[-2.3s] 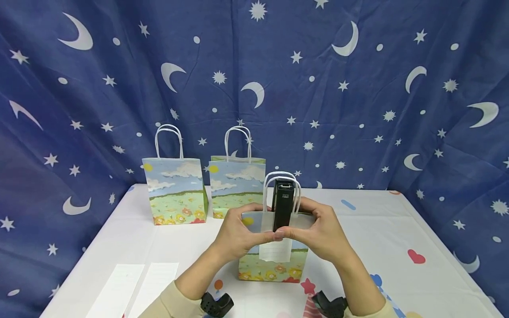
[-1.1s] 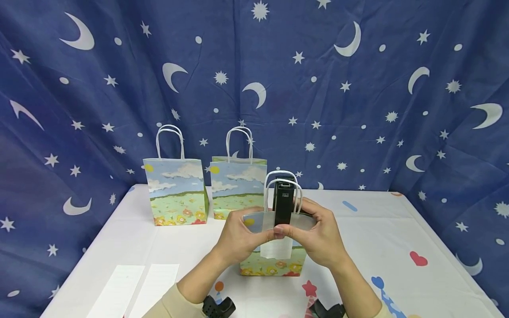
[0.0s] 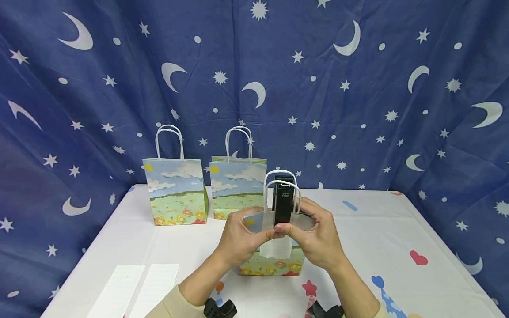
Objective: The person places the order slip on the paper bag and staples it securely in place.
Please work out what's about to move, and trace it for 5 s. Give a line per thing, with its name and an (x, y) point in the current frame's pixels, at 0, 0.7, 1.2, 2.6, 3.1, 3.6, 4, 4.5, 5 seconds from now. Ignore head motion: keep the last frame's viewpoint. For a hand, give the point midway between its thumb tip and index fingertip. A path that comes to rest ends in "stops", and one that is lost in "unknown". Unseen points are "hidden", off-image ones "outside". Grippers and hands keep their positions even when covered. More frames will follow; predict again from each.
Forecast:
black stapler: (282, 204) (282, 201) (281, 203) (283, 213) (283, 208) (292, 204) (304, 199) (330, 187) (342, 172)
left hand: (278, 221) (278, 220) (278, 221) (269, 213) (271, 217) (271, 221) stops
right hand: (277, 215) (277, 212) (277, 214) (280, 222) (284, 212) (292, 206) (299, 203) (323, 194) (340, 176)

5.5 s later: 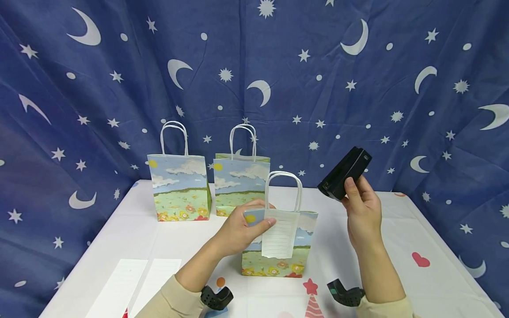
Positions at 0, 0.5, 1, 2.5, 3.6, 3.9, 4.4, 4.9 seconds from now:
black stapler: (345, 173) (344, 175) (344, 178) (340, 203) (339, 215) stops
right hand: (346, 174) (347, 174) (348, 178) (340, 201) (342, 213) (342, 214) (341, 215) (342, 205)

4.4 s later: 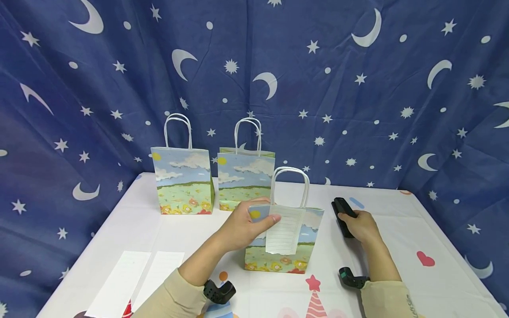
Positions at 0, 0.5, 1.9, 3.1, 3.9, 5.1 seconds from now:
black stapler: (344, 216) (344, 217) (364, 226) stops
meadow-print paper bag: (282, 241) (282, 240) (281, 236) (281, 234) (282, 225) (302, 208)
white order slip: (284, 231) (284, 230) (283, 226) (282, 220) (284, 209) (305, 195)
left hand: (278, 214) (276, 222) (262, 221) (257, 224) (256, 231) (267, 212)
right hand: (346, 213) (347, 203) (319, 200) (298, 232) (298, 227) (316, 211)

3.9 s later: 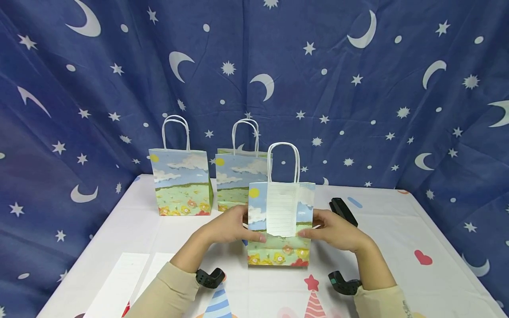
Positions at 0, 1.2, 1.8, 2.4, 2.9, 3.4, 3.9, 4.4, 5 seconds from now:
meadow-print paper bag: (280, 225) (300, 208) (306, 202) (308, 194) stops
white order slip: (282, 209) (302, 195) (307, 190) (309, 183) stops
left hand: (254, 232) (265, 212) (276, 220) (283, 212) (283, 208) (283, 206) (283, 207) (274, 214) (236, 204)
right hand: (296, 227) (314, 211) (318, 203) (324, 194) (323, 191) (323, 190) (327, 190) (338, 187) (316, 190)

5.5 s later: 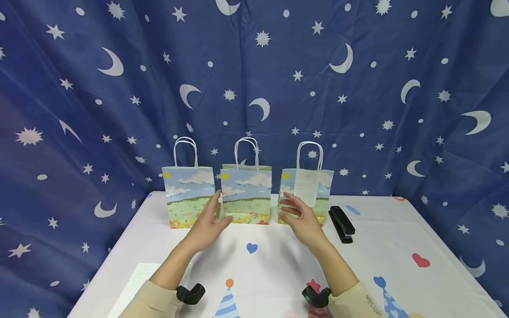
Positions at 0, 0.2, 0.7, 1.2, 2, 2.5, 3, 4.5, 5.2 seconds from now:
meadow-print paper bag: (246, 195) (246, 195) (246, 196) (247, 196) (252, 210) (261, 226) (266, 242) (267, 251) (268, 251)
left hand: (226, 201) (226, 200) (227, 198) (226, 199) (227, 207) (234, 223) (240, 240) (259, 226) (259, 228)
right hand: (281, 203) (274, 205) (267, 204) (266, 205) (276, 218) (289, 216) (292, 218) (286, 224) (285, 227)

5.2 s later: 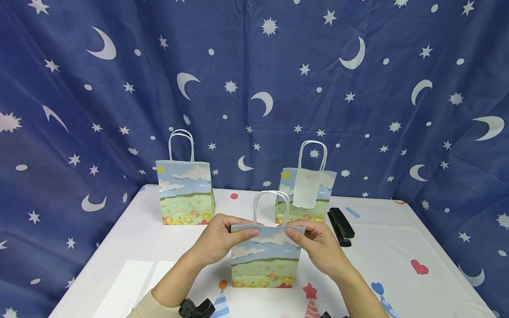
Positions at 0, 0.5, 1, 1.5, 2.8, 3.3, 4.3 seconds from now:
left hand: (258, 232) (257, 231) (235, 234) (233, 235) (243, 229) (238, 227) (198, 246)

